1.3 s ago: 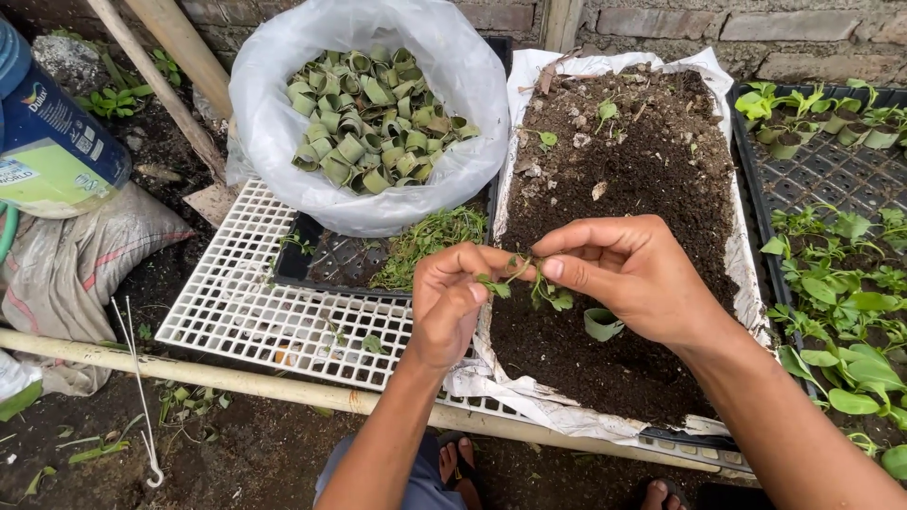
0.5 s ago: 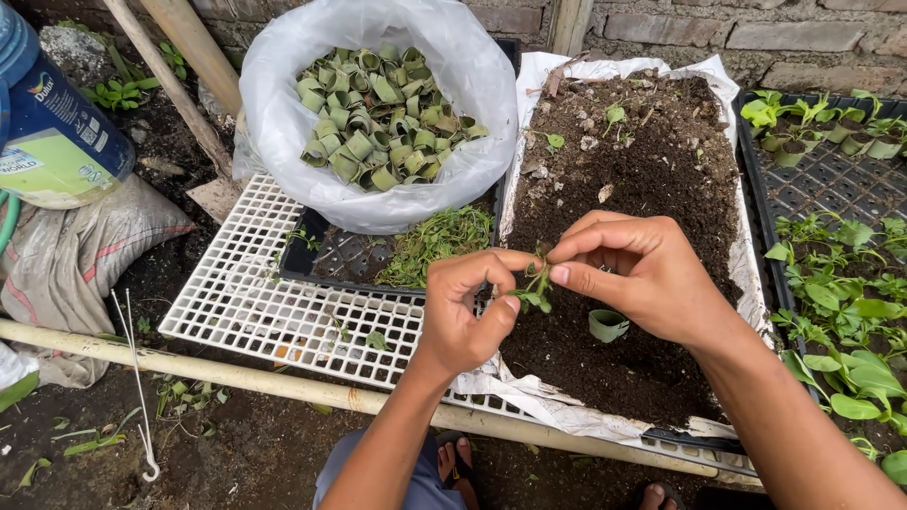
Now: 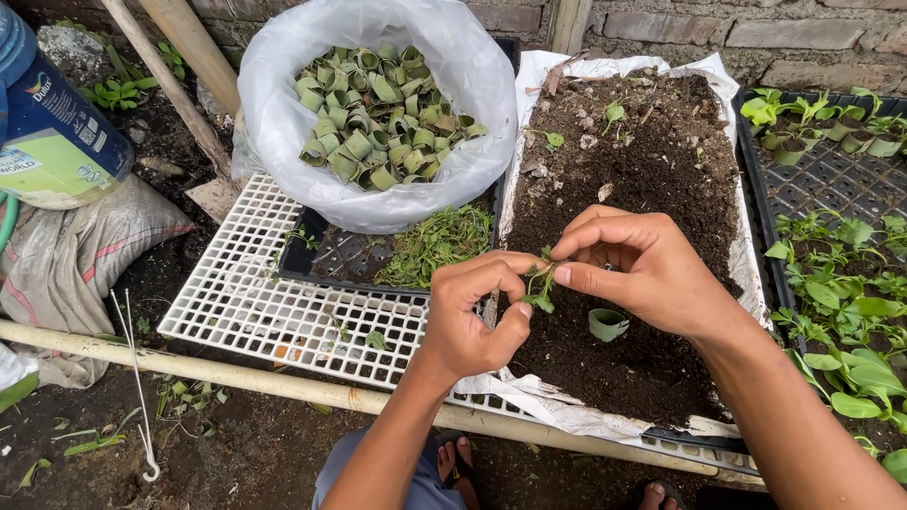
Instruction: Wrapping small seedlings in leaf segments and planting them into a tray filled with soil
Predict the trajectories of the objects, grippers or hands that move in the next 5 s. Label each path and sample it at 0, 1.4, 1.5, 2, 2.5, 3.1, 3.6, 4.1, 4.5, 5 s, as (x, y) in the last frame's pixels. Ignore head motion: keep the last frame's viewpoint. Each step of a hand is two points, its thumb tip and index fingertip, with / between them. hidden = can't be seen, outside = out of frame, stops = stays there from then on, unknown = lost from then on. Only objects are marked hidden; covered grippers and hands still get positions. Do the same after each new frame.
small green seedling bunch: (540, 286) (556, 290) (555, 290) (540, 286) (541, 292) (552, 309) (567, 260) (512, 258) (492, 234) (517, 233)
rolled green leaf ring: (608, 324) (608, 324) (608, 324) (608, 324) (608, 324) (608, 324) (608, 324) (608, 324) (608, 324) (643, 296)
left hand: (524, 307)/(516, 309) (569, 289)/(577, 274) (569, 289)/(575, 277) (556, 282)/(561, 273) (571, 293)/(570, 281) (568, 302)/(566, 296) (557, 283)/(547, 268) (550, 270)/(564, 266) (518, 248)/(520, 249) (528, 250)/(518, 279)
right hand: (556, 276)/(549, 263) (601, 290)/(599, 276) (586, 317)/(574, 255) (574, 294)/(563, 261) (577, 286)/(568, 273) (573, 299)/(571, 290) (587, 258)/(582, 241) (563, 288)/(557, 272) (584, 334)/(590, 287) (643, 309)/(634, 291)

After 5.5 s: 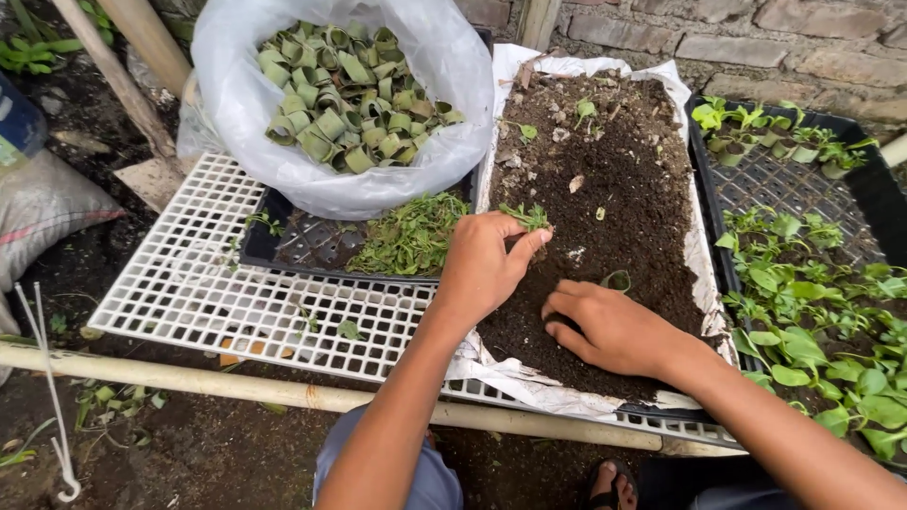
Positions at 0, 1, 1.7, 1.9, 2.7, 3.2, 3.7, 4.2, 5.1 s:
small green seedling bunch: (529, 218) (556, 218) (545, 238) (540, 237) (541, 233) (541, 233) (541, 235) (543, 238) (540, 243)
left hand: (537, 229)/(529, 249) (561, 234)/(557, 250) (553, 261)/(550, 267) (547, 258)/(546, 265) (545, 249)/(543, 264) (541, 255)/(543, 241) (537, 255)/(540, 245) (540, 256)/(540, 253) (536, 266)/(544, 268)
right hand: (549, 326)/(547, 322) (588, 292)/(577, 262) (554, 333)/(562, 331) (570, 315)/(561, 321) (619, 204)/(603, 223) (636, 209)/(604, 225) (574, 300)/(542, 281) (579, 303)/(546, 287) (592, 329)/(573, 323)

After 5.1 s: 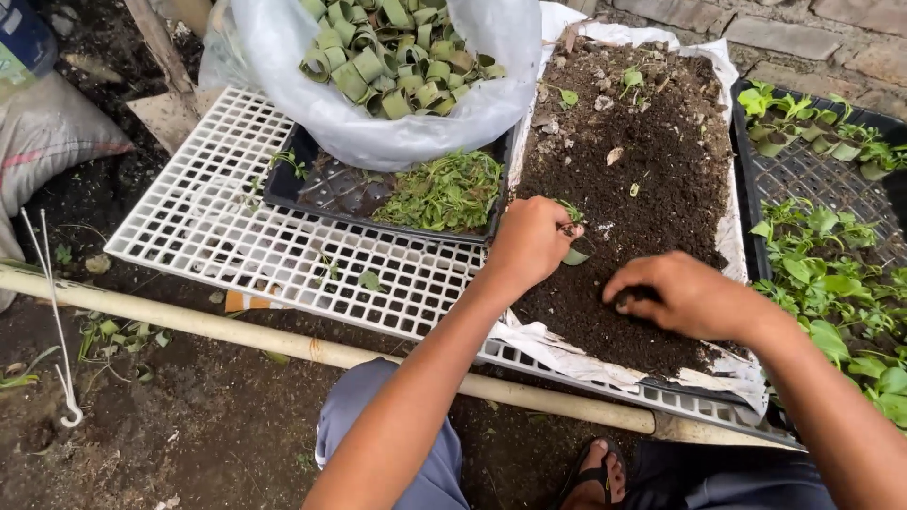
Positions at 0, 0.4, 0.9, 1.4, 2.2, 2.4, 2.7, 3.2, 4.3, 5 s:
small green seedling bunch: (571, 214) (572, 218) (573, 221) (572, 223) (548, 205) (570, 224) (571, 223) (572, 227) (582, 225) (655, 253)
rolled green leaf ring: (572, 255) (572, 255) (572, 255) (572, 255) (572, 255) (572, 255) (572, 255) (572, 255) (572, 255) (667, 273)
left hand: (565, 237)/(573, 240) (569, 240)/(572, 241) (564, 243)/(570, 242) (560, 244)/(565, 247) (557, 232)/(551, 235) (579, 246)/(570, 256) (569, 246)/(567, 248) (559, 249)/(565, 254) (578, 247)/(578, 244) (658, 299)/(668, 281)
right hand: (617, 304)/(598, 297) (603, 249)/(590, 209) (607, 293)/(580, 244) (608, 295)/(575, 252) (573, 315)/(564, 304) (615, 301)/(600, 289) (611, 253)/(594, 226) (584, 299)/(580, 249) (603, 286)/(607, 225) (639, 275)/(645, 244)

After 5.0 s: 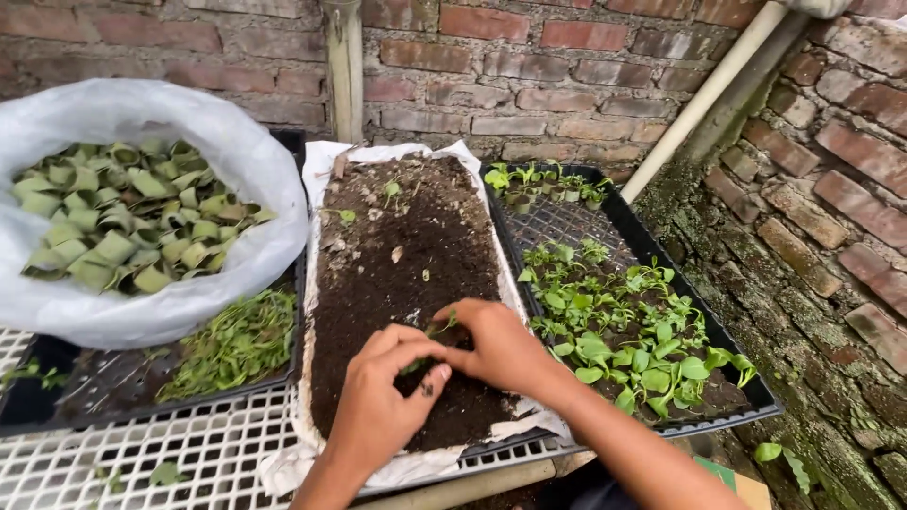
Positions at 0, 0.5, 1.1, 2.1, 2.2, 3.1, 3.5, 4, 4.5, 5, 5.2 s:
rolled green leaf ring: hidden hidden hidden hidden hidden hidden (164, 203) (415, 311) (439, 364) stops
left hand: (442, 371)/(446, 352) (445, 377)/(448, 364) (441, 384)/(445, 366) (433, 398)/(402, 317) (443, 406)/(425, 323) (424, 342)/(423, 314) (447, 342)/(439, 321) (437, 383)/(430, 352) (201, 330)/(195, 319) (198, 326)/(206, 325) (130, 318)/(141, 310)
right hand: (433, 351)/(433, 321) (615, 261)/(615, 252) (629, 276)/(624, 278) (331, 239)/(348, 224) (291, 220)/(279, 169) (189, 174)/(174, 167) (162, 192)/(150, 189) (418, 299)/(410, 296) (434, 344)/(430, 332) (431, 342)/(428, 324) (431, 341)/(428, 324)

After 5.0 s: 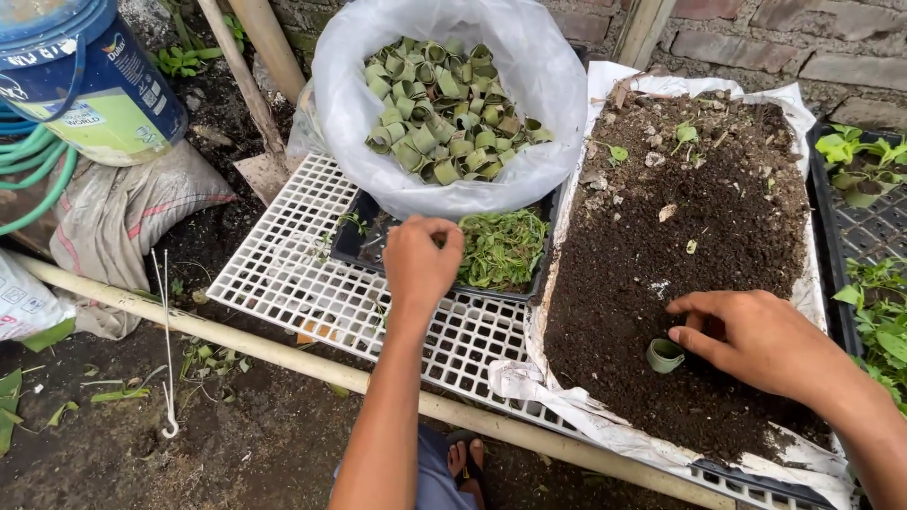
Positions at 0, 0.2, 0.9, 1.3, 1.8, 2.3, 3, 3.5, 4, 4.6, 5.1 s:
broad-leaved seedling: hidden hidden hidden hidden hidden hidden (483, 218) (501, 176) (504, 189) (509, 205) (533, 214)
thin green sprig: hidden (429, 211) (463, 205) (449, 204) (417, 197) (442, 199) (443, 204) (444, 208) (436, 224) hidden hidden
left hand: (456, 234)/(462, 234) (420, 213)/(427, 208) (457, 210)/(461, 204) (455, 213)/(456, 205) (414, 207)/(418, 201) (435, 203)/(439, 196) (430, 224)/(427, 217) (447, 224)/(452, 222) (438, 234)/(445, 236) (431, 244)/(426, 252) (393, 206)/(401, 205)
right hand: (674, 335)/(671, 312) (674, 333)/(672, 312) (470, 228)/(464, 209) (450, 236)/(450, 215) (517, 193)/(508, 187) (453, 252)/(442, 243) (489, 210)/(481, 202) (507, 174)/(504, 166) (456, 215)/(419, 185) (534, 191)/(520, 186) (558, 203)/(541, 196)

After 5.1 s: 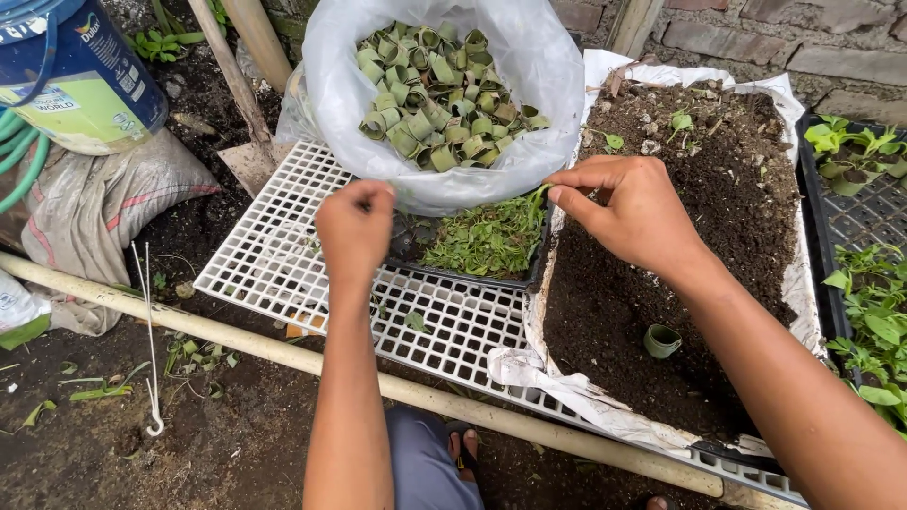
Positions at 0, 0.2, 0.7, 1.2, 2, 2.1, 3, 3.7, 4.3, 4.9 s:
rolled green leaf ring: (662, 340) (662, 340) (662, 340) (662, 340) (662, 340) (662, 340) (626, 309) stops
broad-leaved seedling: (537, 201) (538, 219) (544, 196) (562, 233) (625, 254) (596, 266) (585, 235) (644, 262) (611, 242) (633, 287)
left hand: (390, 194)/(399, 193) (407, 187)/(411, 182) (558, 225)/(559, 217) (579, 238)/(583, 226) (660, 314)/(662, 292) (646, 286)/(654, 252) (590, 241)/(594, 252) (635, 266)/(648, 265) (608, 245)/(622, 240) (623, 289)/(633, 288)
right hand: (563, 190)/(545, 183) (559, 203)/(541, 198) (560, 183)/(547, 169) (603, 237)/(588, 217) (651, 254)/(651, 244) (646, 267)/(646, 253) (623, 327)/(615, 301) (662, 328)/(642, 318) (631, 320)/(595, 282) (629, 326)/(631, 310)

